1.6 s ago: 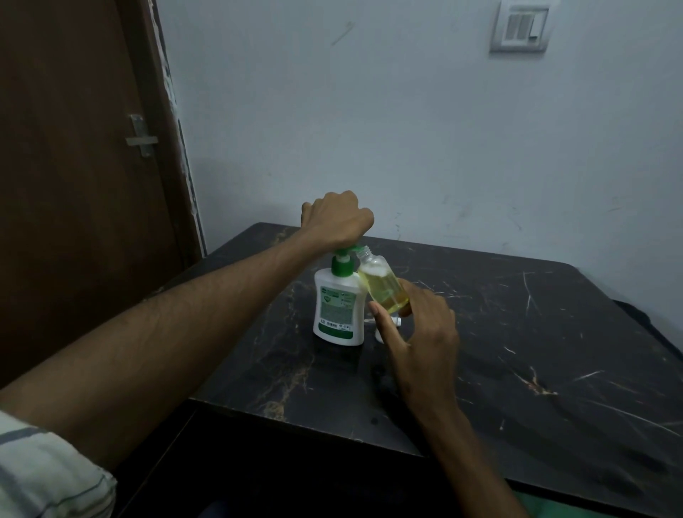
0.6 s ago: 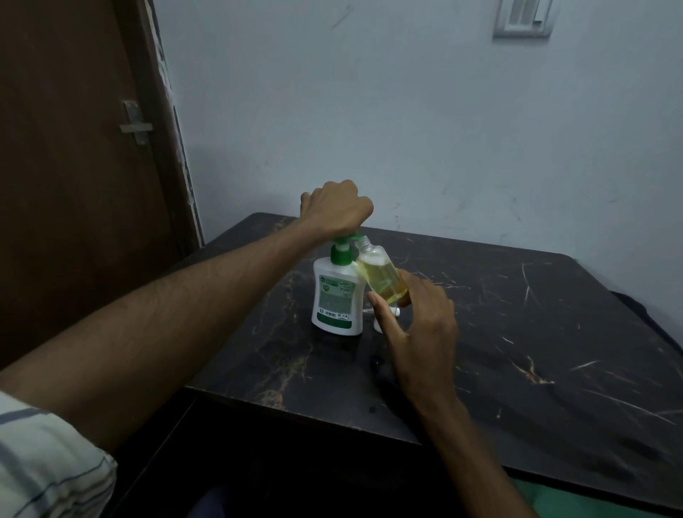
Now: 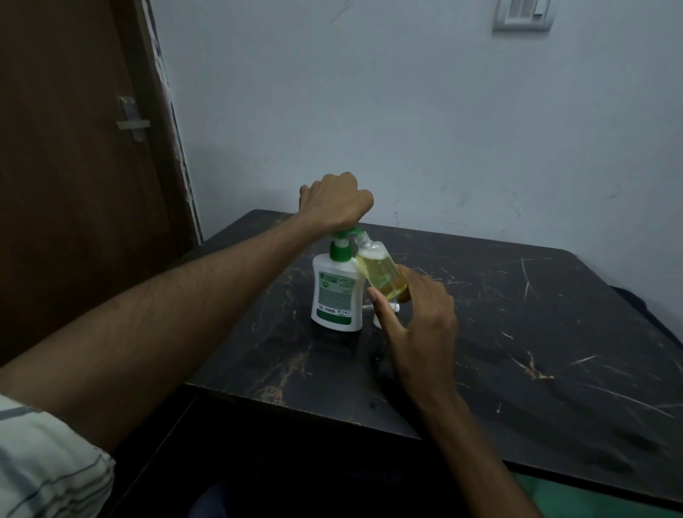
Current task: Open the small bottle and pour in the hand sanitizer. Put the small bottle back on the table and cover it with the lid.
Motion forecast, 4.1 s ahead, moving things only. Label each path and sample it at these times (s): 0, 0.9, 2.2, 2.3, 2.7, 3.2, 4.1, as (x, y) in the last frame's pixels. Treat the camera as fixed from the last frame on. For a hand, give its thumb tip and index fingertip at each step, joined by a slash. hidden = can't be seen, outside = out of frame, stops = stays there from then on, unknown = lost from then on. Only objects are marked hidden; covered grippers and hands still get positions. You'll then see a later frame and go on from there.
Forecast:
small clear bottle of yellow liquid: (381, 269) (382, 270) (416, 253) (426, 255) (457, 301) (431, 321) (432, 327)
left hand: (360, 202)/(351, 211) (361, 199)/(351, 209) (348, 197)/(348, 210) (346, 197)/(347, 209) (344, 197)/(350, 210) (326, 204)/(337, 216) (332, 298)/(333, 271)
right hand: (374, 289)/(393, 269) (374, 290)/(397, 268) (414, 269)/(411, 258) (417, 271)/(416, 263) (441, 317)/(448, 305) (412, 333)/(429, 319) (398, 285)/(423, 240)

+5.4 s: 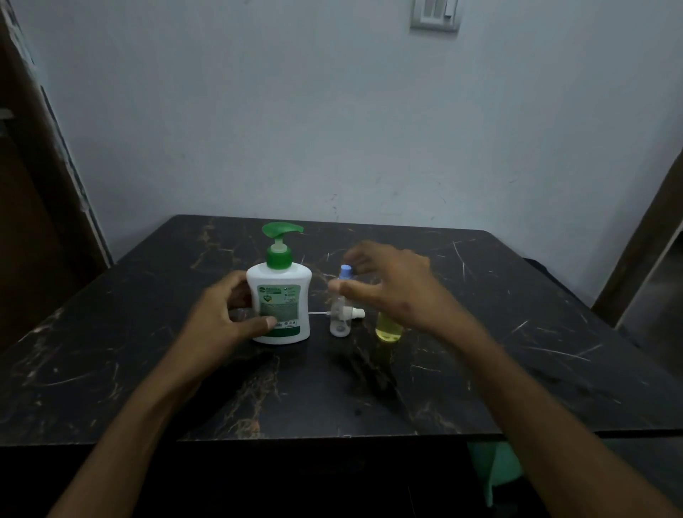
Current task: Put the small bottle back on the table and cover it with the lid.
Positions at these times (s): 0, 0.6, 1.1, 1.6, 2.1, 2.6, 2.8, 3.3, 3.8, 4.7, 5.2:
white spray cap with tube: (353, 313) (353, 313) (381, 290) (411, 265) (443, 238) (401, 280) stops

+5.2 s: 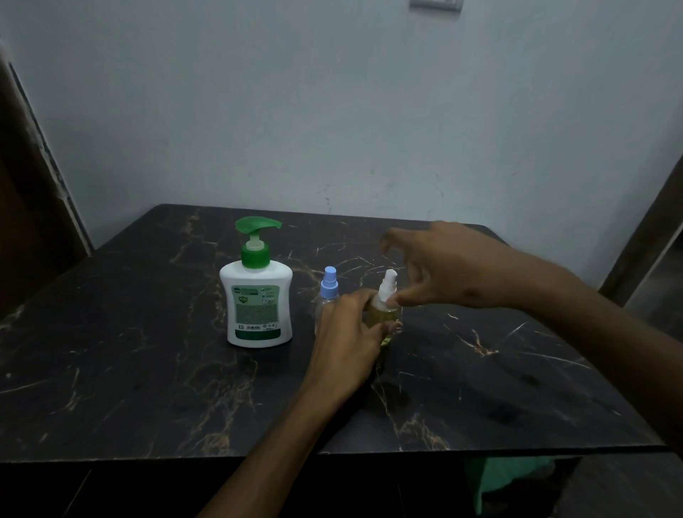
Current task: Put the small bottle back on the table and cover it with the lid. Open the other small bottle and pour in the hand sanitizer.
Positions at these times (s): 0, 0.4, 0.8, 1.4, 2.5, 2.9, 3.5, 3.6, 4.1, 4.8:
small clear bottle of yellow liquid: (381, 317) (381, 317) (381, 317) (393, 313) stops
white spray cap with tube: (387, 285) (387, 284) (387, 284) (400, 281) hidden hidden hidden hidden hidden (401, 281)
small slim clear bottle: (322, 309) (322, 309) (322, 309) (322, 309) (327, 328) (332, 353) (335, 366) (334, 366) (331, 366) (331, 356)
blue spray cap with tube: (330, 282) (330, 282) (330, 282) (330, 282) (331, 287) (337, 315) (342, 323) (336, 323) (337, 320) (403, 178)
left hand: (393, 322)/(390, 307) (392, 318)/(388, 298) (391, 319)/(392, 307) (398, 318)/(397, 281) (270, 311)/(232, 272) (346, 350)/(340, 335) (352, 351)/(346, 336) (351, 351)/(345, 334) (350, 353)/(344, 340) (352, 351)/(344, 332)
right hand: (389, 300)/(380, 255) (393, 290)/(381, 291) (390, 290)/(384, 292) (393, 297)/(394, 286) (328, 293)/(337, 295) (326, 318)/(343, 320) (356, 330)/(335, 337) (337, 317)/(323, 316) (348, 329)/(324, 338) (394, 200)/(362, 187)

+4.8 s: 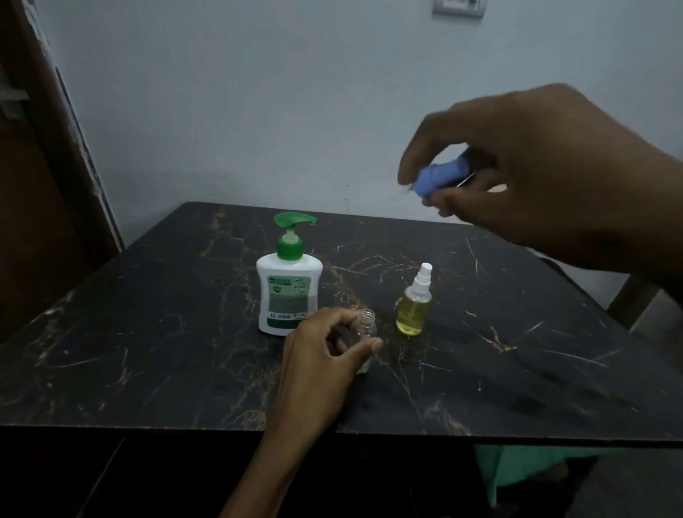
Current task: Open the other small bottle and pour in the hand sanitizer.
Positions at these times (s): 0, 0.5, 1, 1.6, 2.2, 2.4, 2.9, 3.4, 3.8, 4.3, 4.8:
small slim clear bottle: (363, 342) (353, 340) (357, 341) (356, 282) (338, 255) stops
blue spray cap with tube: (440, 177) hidden hidden (394, 331) hidden hidden hidden hidden hidden hidden hidden
left hand: (379, 340)/(371, 321) (368, 334)/(358, 322) (372, 337)/(362, 322) (295, 184)/(301, 185) (284, 180)/(282, 180) (293, 186)/(290, 190) (299, 186)/(299, 189) (299, 190)/(304, 193) (301, 193)/(305, 199) stops
right hand: (430, 197)/(403, 185) (392, 343)/(379, 320) (383, 339)/(391, 324) (348, 309)/(357, 278) (336, 274)/(344, 246) (334, 270)/(342, 241) (337, 295)/(347, 251) (340, 288)/(355, 249) (344, 289)/(352, 269) stops

